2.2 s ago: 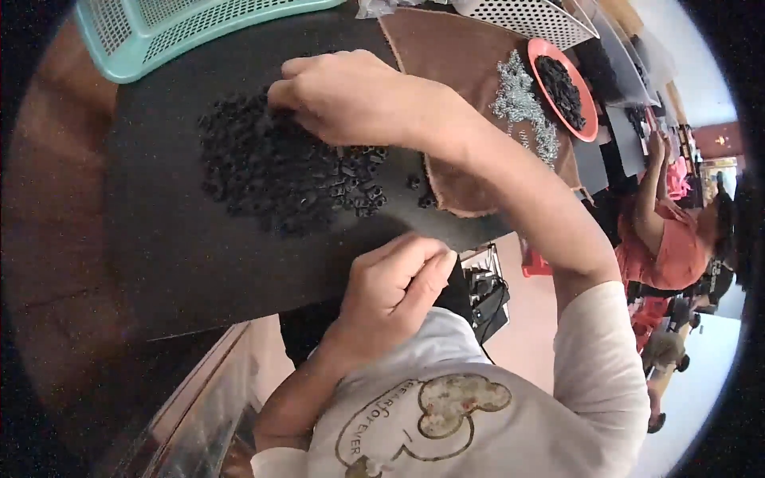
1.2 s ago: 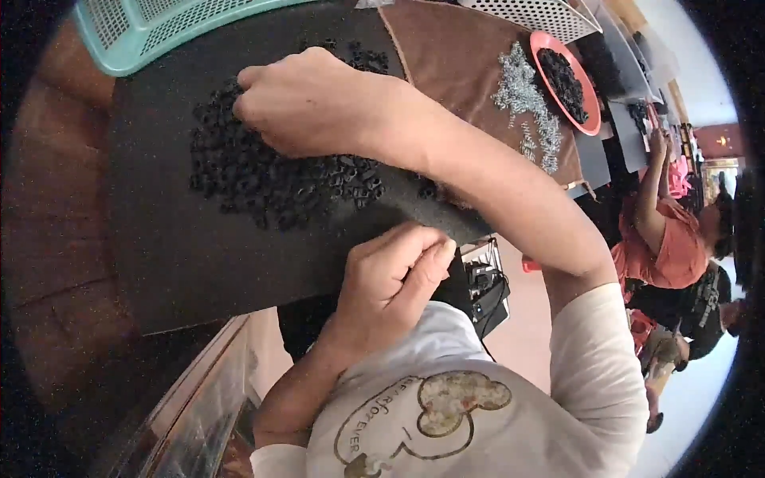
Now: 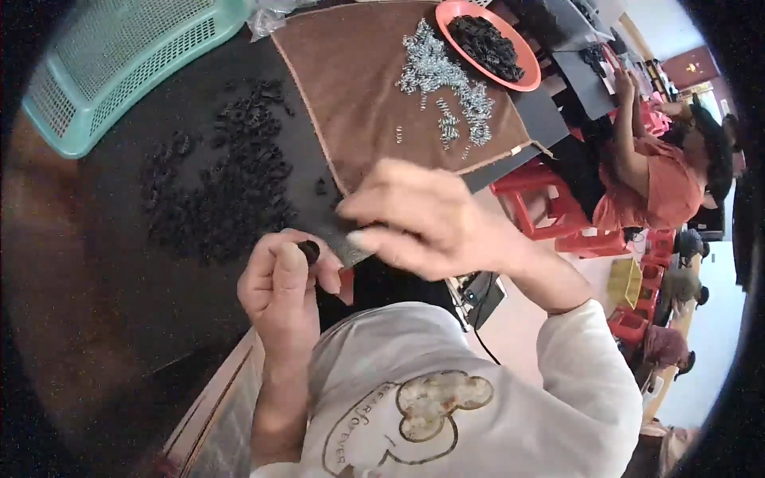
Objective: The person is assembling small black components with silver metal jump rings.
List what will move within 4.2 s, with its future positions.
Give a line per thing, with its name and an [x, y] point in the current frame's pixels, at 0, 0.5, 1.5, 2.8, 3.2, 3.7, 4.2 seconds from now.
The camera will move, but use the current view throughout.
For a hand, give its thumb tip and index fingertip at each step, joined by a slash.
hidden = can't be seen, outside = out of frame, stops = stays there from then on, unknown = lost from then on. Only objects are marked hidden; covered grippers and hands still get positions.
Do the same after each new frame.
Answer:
black plastic barrel housing: [307, 252] [315, 250] [309, 242] [321, 251] [302, 252] [298, 249] [294, 244]
small silver spring: [399, 135] [374, 163] [317, 233] hidden hidden hidden hidden
small black plastic insert: hidden hidden hidden hidden hidden [287, 160] [300, 200]
left hand: [284, 244]/[312, 231] [287, 246]/[320, 241] [281, 236]/[318, 235] [297, 243]/[326, 245] [278, 246]/[305, 252] [276, 246]/[304, 252] [268, 240]/[297, 244]
right hand: [358, 251]/[342, 221] [414, 142]/[407, 126] [323, 211]/[314, 229] [349, 210]/[332, 196] [302, 160]/[302, 149] [299, 167]/[303, 151] [324, 208]/[316, 190]

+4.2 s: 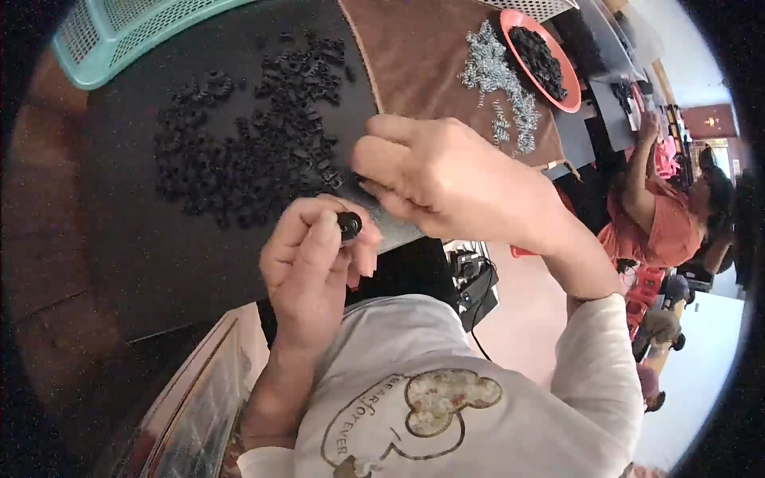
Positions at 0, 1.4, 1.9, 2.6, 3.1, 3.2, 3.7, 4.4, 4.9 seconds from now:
black plastic barrel housing: [348, 225] [371, 224] [380, 231] [387, 220] [400, 228] [401, 232] [474, 161] hidden hidden
small black plastic insert: [357, 177] [379, 210] [385, 209] hidden hidden hidden hidden hidden hidden
left hand: [318, 216]/[350, 225] [343, 216]/[368, 211] [360, 217]/[378, 220] [367, 213]/[386, 223] [390, 223]/[403, 238] [388, 224]/[402, 239] [409, 239]/[414, 244] [397, 236]/[407, 251] [401, 241]/[409, 256]
right hand: [382, 190]/[380, 169] [404, 220]/[387, 211] [411, 230]/[387, 210] [408, 218]/[402, 218] [408, 262]/[418, 211] [407, 260]/[419, 215] [450, 208]/[474, 166] [557, 59]/[555, 46] [251, 88]/[241, 71]

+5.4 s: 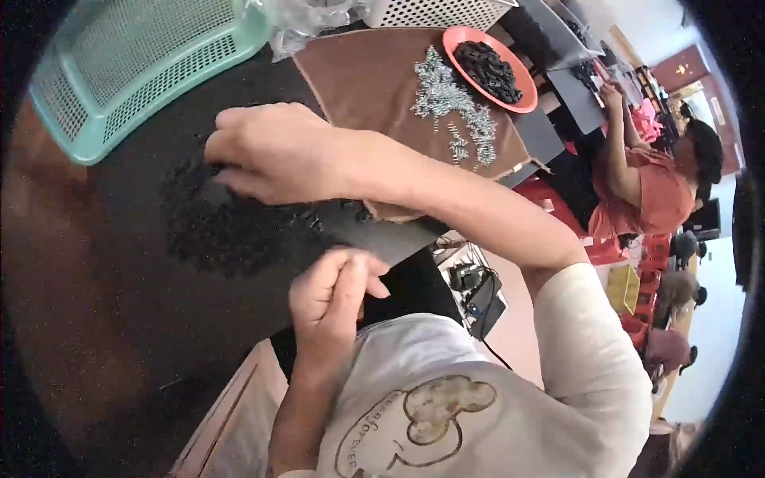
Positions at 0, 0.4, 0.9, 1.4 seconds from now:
black plastic barrel housing: hidden [344, 246] [356, 260] [361, 262]
left hand: [368, 260]/[383, 272] [293, 249]/[323, 228] [320, 264]/[344, 253] [343, 261]/[366, 263]
right hand: [235, 173]/[232, 158] [363, 254]/[358, 231] [380, 281]/[370, 258] [473, 143]/[461, 126]

